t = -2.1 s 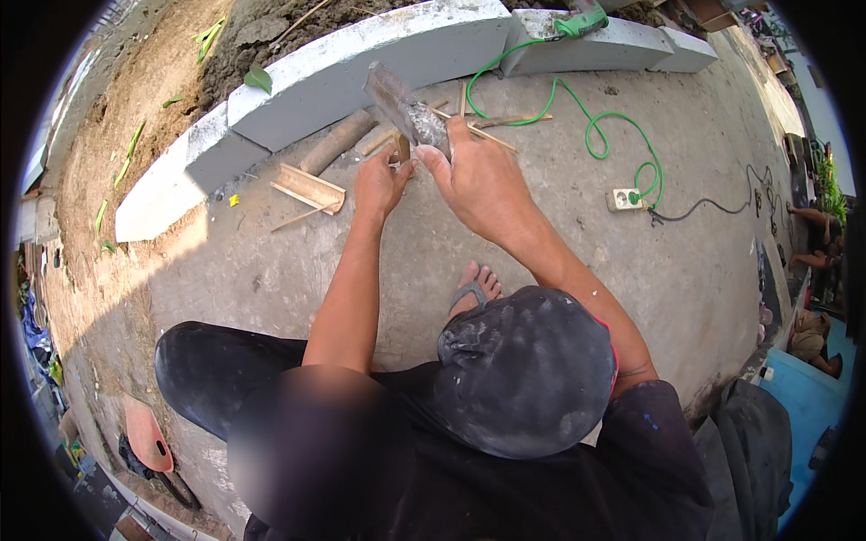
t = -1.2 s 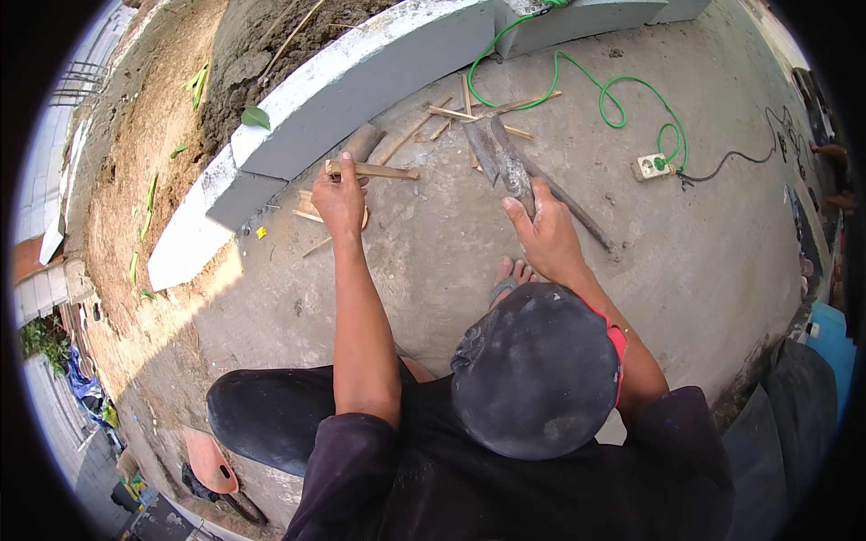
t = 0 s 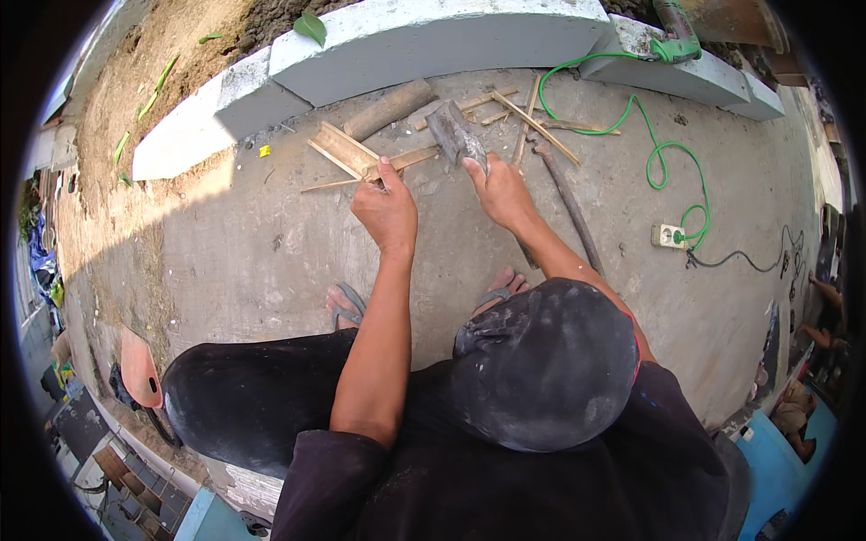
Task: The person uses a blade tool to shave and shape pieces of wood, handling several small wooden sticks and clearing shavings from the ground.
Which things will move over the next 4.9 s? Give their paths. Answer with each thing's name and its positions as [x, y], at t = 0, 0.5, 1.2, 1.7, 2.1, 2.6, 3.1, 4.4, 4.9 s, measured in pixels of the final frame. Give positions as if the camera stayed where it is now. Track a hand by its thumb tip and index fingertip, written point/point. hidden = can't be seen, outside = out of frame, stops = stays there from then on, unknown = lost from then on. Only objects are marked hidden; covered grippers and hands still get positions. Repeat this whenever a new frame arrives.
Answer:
metal hatchet: [465, 146] [478, 128] [671, 109] [535, 110] [490, 167] [483, 182] [503, 208] [489, 193] [553, 151]
flat bamboo strip: [403, 161] [420, 147] [413, 174] [417, 172] [413, 173] [420, 183] [506, 144] [411, 137] [454, 140]
left hand: [387, 159]/[395, 174] [406, 139]/[406, 163] [399, 169]/[401, 191] [397, 166]/[399, 183] [388, 165]/[393, 179] [396, 162]/[406, 183] [486, 186]/[464, 212] [421, 143]/[415, 133] [461, 154]/[455, 142]
right hand: [464, 159]/[484, 164] [474, 157]/[497, 151] [622, 145]/[557, 105] [523, 157]/[525, 152] [491, 193]/[507, 197] [467, 210]/[478, 198] [514, 185]/[511, 197] [495, 231]/[513, 212] [543, 204]/[553, 199]

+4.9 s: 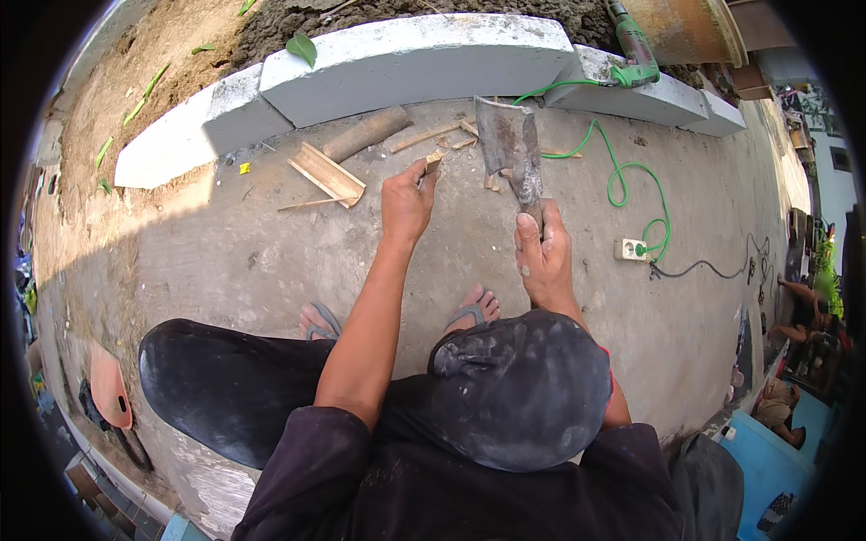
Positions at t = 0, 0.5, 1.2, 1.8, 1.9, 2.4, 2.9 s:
metal hatchet: [522, 169] [496, 156] [484, 152] [531, 131] [507, 146] [573, 125] [509, 135]
right hand: [515, 216]/[523, 214] [500, 207]/[513, 195] [491, 203]/[511, 192] [520, 200]/[534, 181] [507, 203]/[523, 187] [529, 210]/[545, 178] [512, 184]/[517, 184]

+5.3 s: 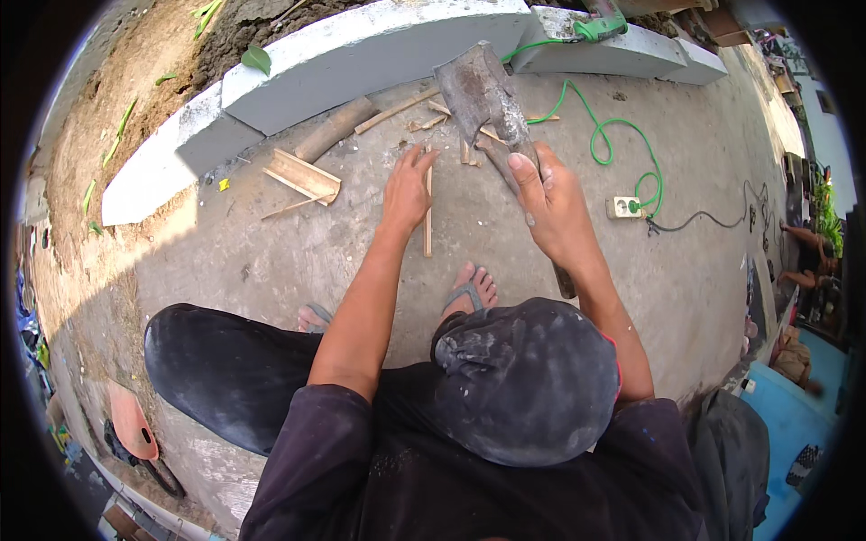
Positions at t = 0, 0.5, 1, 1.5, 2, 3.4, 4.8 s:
metal hatchet: [501, 116] [559, 167] [553, 140] [485, 122] [466, 107] [484, 110] [460, 119]
flat bamboo strip: [428, 210] [434, 198] [392, 140] [422, 147] [418, 136] stops
left hand: [421, 186]/[433, 152] [426, 213]/[436, 206] [422, 140]/[402, 127] [428, 156]/[423, 150] [423, 151]/[417, 148] [418, 155]/[415, 150] [404, 115]/[400, 122]
right hand: [516, 156]/[520, 165] [564, 202]/[552, 222] [554, 184]/[543, 202] [487, 181]/[504, 169] [464, 154]/[486, 148] [478, 162]/[501, 152] [469, 156]/[486, 155]

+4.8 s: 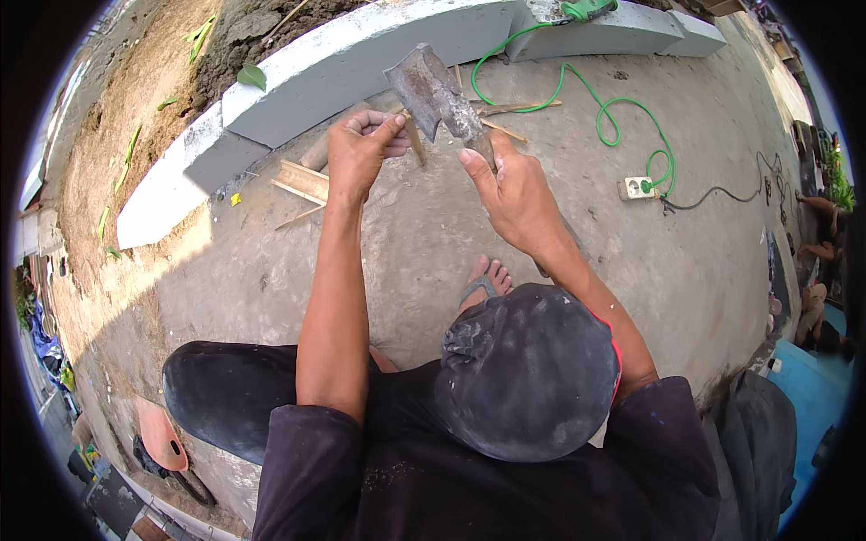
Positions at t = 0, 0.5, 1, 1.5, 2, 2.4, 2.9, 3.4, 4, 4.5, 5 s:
metal hatchet: [455, 114] [460, 108] [456, 121] [436, 122] [413, 138] [417, 155] [409, 169] [424, 145] [423, 153] [403, 198] [423, 177]
flat bamboo strip: [414, 138] [417, 141] [419, 142] [408, 136] [385, 133] [379, 133] [377, 148] [371, 153] [370, 158] [358, 180] [367, 173]
pale bamboo splint: hidden hidden hidden hidden hidden hidden [384, 125] [429, 114] stops
left hand: [401, 116]/[399, 123] [407, 119]/[399, 138] [408, 118]/[397, 139] outside/[178, 18] [207, 84]/[199, 112] [261, 97]/[246, 112] [354, 129]/[349, 126] [341, 159]/[337, 153] [351, 171]/[349, 162] [362, 173]/[354, 165] [367, 185]/[358, 174]
right hand: [466, 150]/[486, 147] [476, 149]/[503, 141] [473, 160]/[498, 158] [451, 144]/[479, 138] [421, 162]/[447, 150] [421, 175]/[445, 162] [420, 194]/[443, 190] [431, 173]/[451, 185] [429, 180]/[449, 189] [418, 215]/[438, 214] [433, 200]/[453, 204]

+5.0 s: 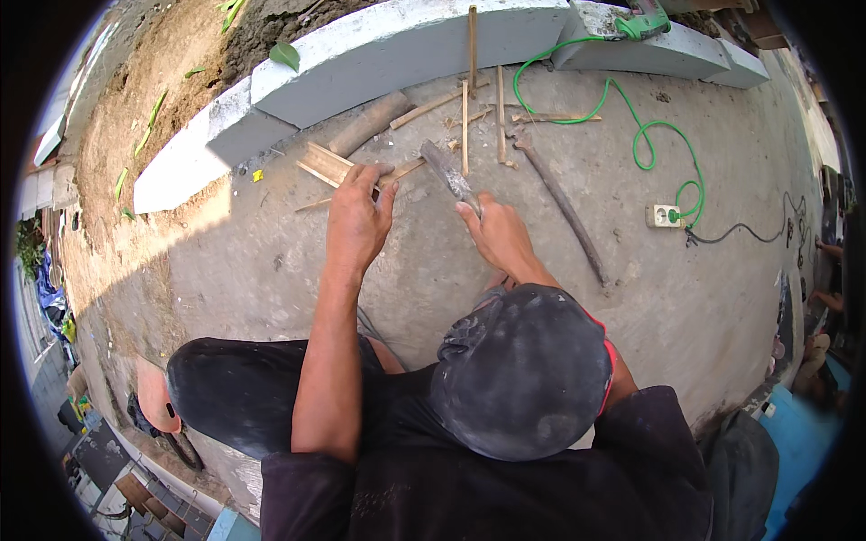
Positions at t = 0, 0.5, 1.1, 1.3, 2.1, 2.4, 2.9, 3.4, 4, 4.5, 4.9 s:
metal hatchet: [453, 179] [448, 146] [446, 158] [435, 166] [434, 203] stops
flat bamboo strip: [398, 173] [388, 178] [387, 174] [389, 179] [453, 197] [521, 98] [505, 96] stops
long bamboo stick: [433, 104] [433, 104] [433, 104] [433, 104] [433, 104] [433, 104] [433, 104] [433, 104] [433, 104] [433, 104] [415, 105]
pale bamboo splint: [465, 127] [465, 127] [465, 127] [465, 127] [465, 127] [465, 127] [457, 109] [492, 172] [513, 183] hidden hidden
left hand: [395, 183]/[388, 171] [380, 197]/[372, 186] [381, 195]/[375, 182] [376, 198]/[369, 184] [371, 193]/[361, 166] [341, 222]/[317, 170] [242, 353]/[202, 295] [263, 361]/[216, 293] [271, 366]/[223, 292] [289, 356]/[242, 278] [293, 395]/[236, 314]
right hand: [461, 205]/[480, 209] [449, 183]/[468, 182] [449, 174]/[471, 179] [442, 190]/[461, 194] [456, 225]/[465, 227] [490, 125]/[524, 114] [471, 137]/[481, 119] [501, 132]/[504, 125] [522, 109]/[517, 126] outside [439, 98]/[434, 89]

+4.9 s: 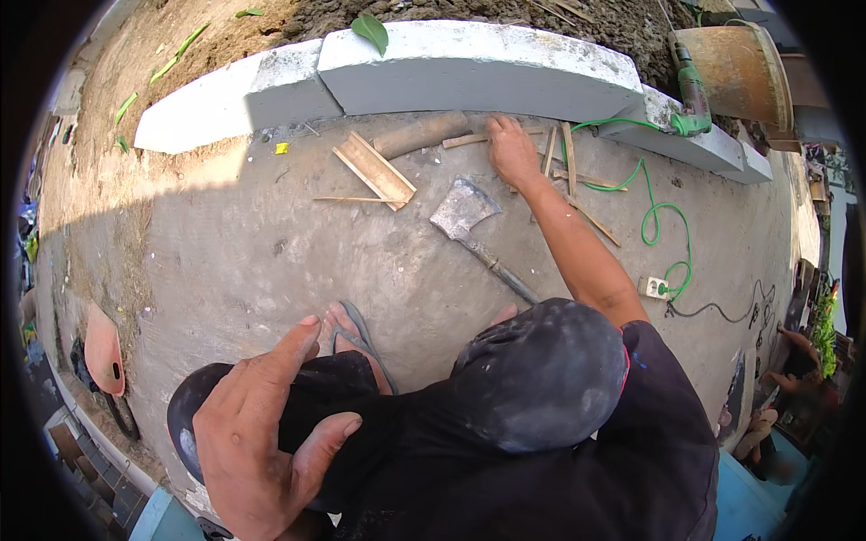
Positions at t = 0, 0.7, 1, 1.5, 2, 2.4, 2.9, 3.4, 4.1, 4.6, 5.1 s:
metal hatchet: [471, 233] [471, 233] [471, 233] [471, 233] [471, 233] [471, 233] [471, 233] [471, 233] [470, 234] [573, 275] [581, 255]
flat bamboo strip: [570, 157] [570, 157] [570, 157] [583, 151] [550, 143] [554, 147] [576, 93] [599, 53] [616, 62] stops
half-round bamboo piece: [375, 170] [375, 170] [375, 170] [375, 170] [375, 170] [375, 170] [375, 170] [375, 170] [375, 170] [362, 173] [410, 130]
long bamboo stick: [482, 137] [563, 191] [571, 166] [576, 139] [538, 137] [529, 186] [529, 89] [595, 47] [608, 55] stops
thin bamboo stick: [593, 220] [576, 204] hidden hidden hidden hidden hidden hidden hidden hidden hidden
narrow bamboo stick: [549, 153] [549, 153] [549, 153] [549, 153] [549, 153] [516, 209] [564, 102] hidden hidden hidden hidden
left hand: [363, 427]/[299, 327] [347, 406]/[285, 309] [349, 393]/[289, 300] [366, 408]/[291, 316] [368, 396]/[301, 305] [373, 409]/[309, 307] [359, 410]/[306, 313] [362, 411]/[309, 325] [277, 281]/[265, 242] [348, 160]/[335, 180] [413, 147]/[399, 152]
right hand: [487, 131]/[483, 120] [580, 200]/[580, 187] [572, 192]/[580, 180] [573, 170]/[582, 161] [561, 159]/[553, 145] [537, 187]/[529, 180] [555, 112]/[573, 88] [592, 32]/[629, 31] [478, 266]/[492, 250] [553, 315]/[561, 315] [557, 297]/[559, 295]

